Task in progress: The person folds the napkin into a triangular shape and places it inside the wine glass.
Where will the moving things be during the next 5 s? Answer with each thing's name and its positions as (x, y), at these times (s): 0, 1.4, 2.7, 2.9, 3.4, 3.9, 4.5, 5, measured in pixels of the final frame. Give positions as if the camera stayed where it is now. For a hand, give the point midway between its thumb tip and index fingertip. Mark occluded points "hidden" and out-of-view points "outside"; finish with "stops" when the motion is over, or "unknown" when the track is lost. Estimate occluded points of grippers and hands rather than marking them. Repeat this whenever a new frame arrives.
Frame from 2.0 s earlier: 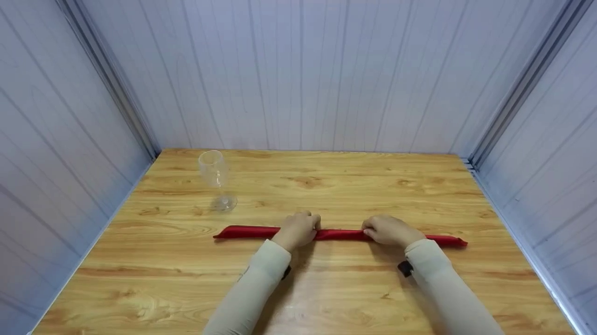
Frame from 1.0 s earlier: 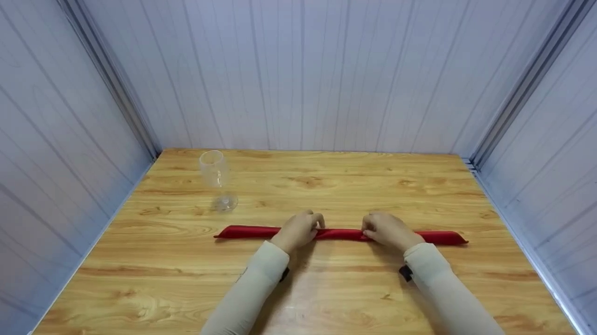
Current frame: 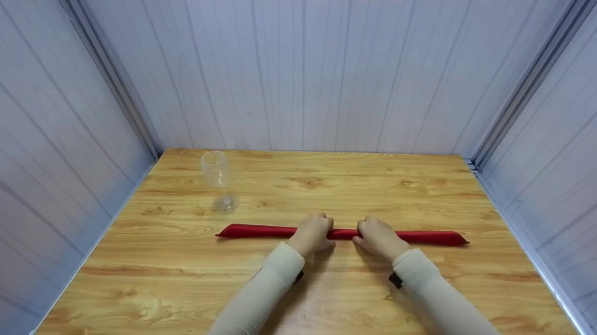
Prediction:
red satin napkin: (343, 234) (343, 224) (347, 196) (348, 190) (348, 184) (344, 198) (346, 208) (346, 208)
left hand: (328, 236) (331, 224) (335, 201) (336, 195) (337, 188) (344, 181) (352, 181) (356, 184)
right hand: (356, 236) (348, 227) (354, 201) (354, 196) (351, 190) (356, 182) (358, 182) (359, 177)

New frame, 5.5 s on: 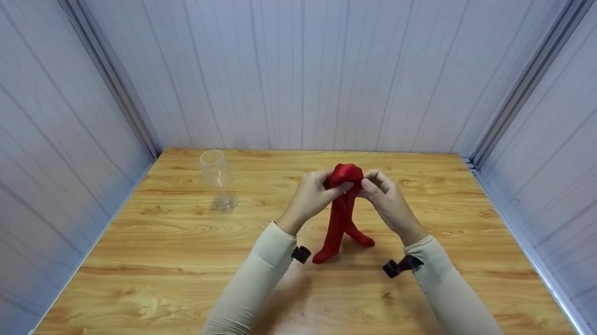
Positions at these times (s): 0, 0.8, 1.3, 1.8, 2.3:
red satin napkin: (342, 207) (342, 207) (343, 210) (342, 218) (353, 214)
right hand: (359, 178) (350, 185) (331, 202) (334, 201) (344, 194)

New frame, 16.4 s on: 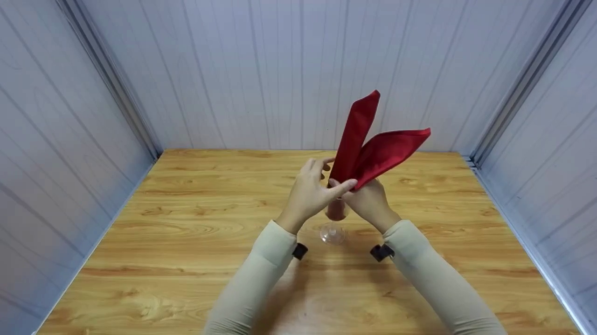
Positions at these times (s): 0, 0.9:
left hand: (343, 169) (330, 167)

